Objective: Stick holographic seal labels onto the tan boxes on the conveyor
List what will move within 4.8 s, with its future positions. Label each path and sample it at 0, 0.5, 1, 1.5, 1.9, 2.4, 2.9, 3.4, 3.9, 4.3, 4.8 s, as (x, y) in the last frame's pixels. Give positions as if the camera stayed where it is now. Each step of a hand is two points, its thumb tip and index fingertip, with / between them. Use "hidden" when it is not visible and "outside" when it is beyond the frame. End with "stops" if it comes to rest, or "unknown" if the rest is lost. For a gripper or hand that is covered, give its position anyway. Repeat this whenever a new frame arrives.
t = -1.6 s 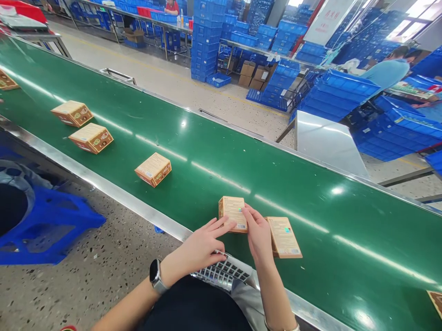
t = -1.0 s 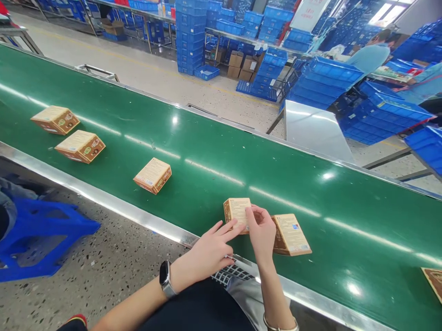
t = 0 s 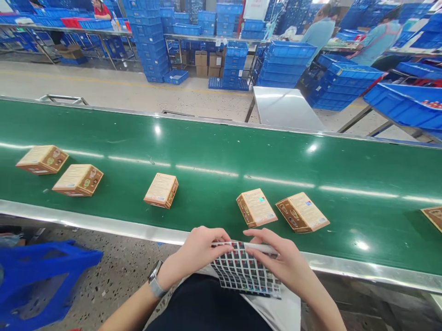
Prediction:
holographic label sheet: (245, 268) (218, 256) (210, 261) (214, 265) (218, 262) (234, 264) (229, 256) (220, 264) (215, 255) (201, 261) (209, 263)
tan box: (161, 190) (161, 190) (190, 198) (201, 199) (209, 199) (219, 202) (306, 232) stops
tan box: (78, 180) (78, 180) (78, 180) (78, 180) (78, 180) (78, 180) (78, 180) (78, 180) (78, 180) (165, 197) (179, 199)
left hand: (230, 246)/(230, 250) (214, 239)/(216, 244) (194, 236)/(196, 239) (202, 252)/(205, 257) (213, 250)/(215, 255) (228, 250)/(225, 255) (223, 241)/(226, 243) (219, 242)/(219, 251) (200, 238)/(202, 242) (187, 240)/(189, 244) (198, 244)/(201, 247)
right hand: (247, 245)/(242, 235) (231, 237)/(225, 243) (213, 187)/(210, 184) (215, 192)/(214, 198) (224, 193)/(223, 196) (235, 192)/(241, 194) (237, 239)/(236, 237) (228, 238)/(223, 239) (223, 219)/(221, 221) (191, 186)/(191, 182) (198, 185)/(198, 190)

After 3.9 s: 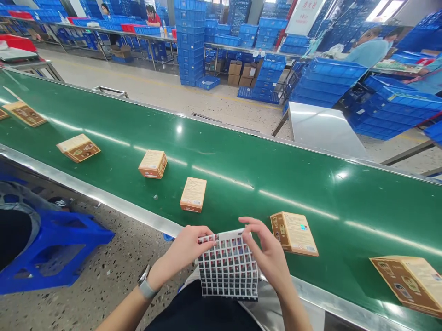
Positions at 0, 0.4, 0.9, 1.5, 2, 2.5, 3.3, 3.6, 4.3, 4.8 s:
holographic label sheet: (228, 266) (210, 267) (218, 271) (224, 275) (226, 273) (222, 264) (215, 254) (218, 260) (232, 262) (236, 267)
tan box: (193, 194) (202, 196) (211, 201) (223, 206) (398, 278) stops
tan box: (153, 164) (153, 164) (153, 164) (153, 164) (153, 164) (153, 164) (218, 187) (223, 189) (238, 193) (270, 205)
left hand: (214, 244)/(215, 248) (198, 242)/(201, 246) (209, 249)/(212, 253) (218, 257)/(221, 262) (219, 249)/(221, 249) (219, 239)/(217, 250) (218, 220)/(218, 225) (224, 224)/(224, 230) (238, 231)/(236, 237) (233, 233)/(234, 237)
right hand: (242, 230)/(240, 232) (214, 190)/(213, 185) (220, 190)/(218, 194) (234, 191)/(238, 188) (232, 244)/(227, 238) (230, 237)/(225, 243) (228, 177)/(227, 180) (233, 179)/(232, 183) (251, 181)/(255, 182) (242, 234)/(238, 230)

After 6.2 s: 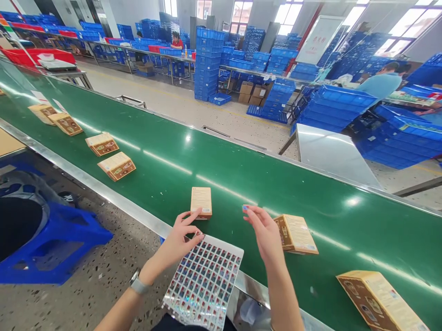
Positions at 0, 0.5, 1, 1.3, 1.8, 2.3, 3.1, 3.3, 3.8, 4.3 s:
holographic label sheet: (204, 283) (209, 292) (217, 294) (234, 282) (230, 285) (214, 264) (183, 257) (180, 261) (199, 272) (202, 286)
tan box: (201, 202) (213, 209) (223, 214) (231, 219) (284, 257) stops
tan box: (117, 166) (117, 166) (117, 166) (117, 166) (117, 166) (117, 166) (181, 198) (186, 200) (196, 206) (206, 212)
left hand: (201, 234)/(198, 244) (214, 248)/(215, 257) (223, 259)/(222, 268) (226, 255)/(226, 265) (228, 247)/(216, 262) (199, 220)/(190, 235) (182, 220)/(180, 232) (188, 225)/(187, 238) (200, 237)/(199, 250) (211, 244)/(210, 257)
right hand: (247, 210)/(244, 208) (220, 199)/(217, 202) (230, 202)/(233, 203) (245, 211)/(246, 212) (234, 246)/(229, 245) (239, 251)/(235, 252) (235, 207)/(229, 209) (210, 194)/(208, 196) (204, 196)/(205, 200) (217, 197)/(223, 200)

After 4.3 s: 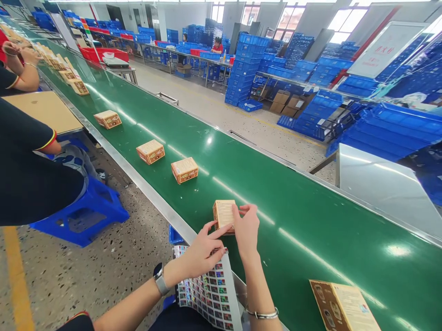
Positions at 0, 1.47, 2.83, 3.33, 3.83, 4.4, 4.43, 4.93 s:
holographic label sheet: (207, 290) (184, 226) (199, 270) (213, 263) (229, 256) (226, 283) (225, 284) (219, 289)
tan box: (224, 216) (250, 241) (250, 241) hidden hidden hidden hidden hidden
tan box: (184, 170) (207, 188) (225, 213) (246, 224) stops
left hand: (223, 250)/(219, 263) (196, 194)/(193, 199) (226, 250)/(217, 255) unknown

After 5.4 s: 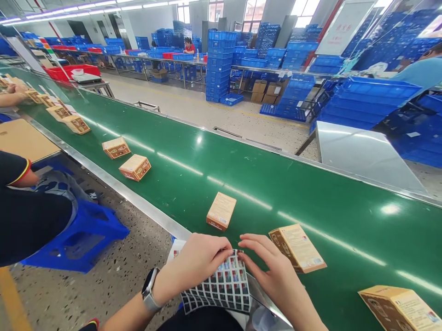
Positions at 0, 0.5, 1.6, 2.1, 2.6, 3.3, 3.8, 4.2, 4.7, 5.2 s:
holographic label sheet: (215, 280) (214, 280) (231, 289) (242, 291) (230, 288) (200, 263) (199, 271) (206, 280) (214, 292) (225, 295)
tan box: (221, 211) (221, 211) (257, 226) (325, 270) stops
tan box: (135, 167) (135, 167) (135, 167) (135, 167) (135, 167) (181, 194) (196, 199) (202, 204) (209, 210) (223, 217)
left hand: (227, 250)/(228, 261) (225, 242)/(227, 252) (253, 275)/(250, 281) (247, 266)/(250, 275) (236, 262)/(233, 268) (197, 225)/(196, 232) (199, 234)/(198, 241) (210, 240)/(210, 247) (224, 250)/(223, 257) (236, 259)/(233, 264)
right hand: (242, 251)/(235, 247) (249, 243)/(247, 248) (266, 222)/(267, 227) (278, 241)/(280, 236) (253, 262)/(247, 256) (254, 235)/(250, 238) (223, 198)/(221, 200) (212, 195)/(211, 199) (222, 201)/(222, 205) (238, 201)/(242, 197)

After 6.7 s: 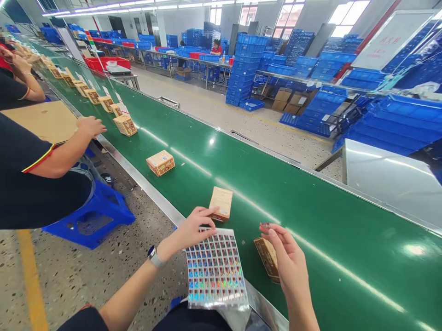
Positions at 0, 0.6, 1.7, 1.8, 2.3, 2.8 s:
holographic label sheet: (215, 270) (219, 293) (240, 304) (244, 301) (229, 292) (223, 293)
tan box: (220, 203) (230, 214) (256, 235) stops
left hand: (214, 230)/(212, 235) (227, 254)/(226, 257) (248, 273)/(245, 277) (244, 266)/(244, 271) (229, 265)/(226, 268) (229, 256)/(223, 269)
right hand: (268, 229)/(264, 226) (239, 206)/(238, 210) (274, 228)/(274, 228) (264, 248)/(263, 244) (247, 266)/(240, 260) (243, 264)/(234, 266)

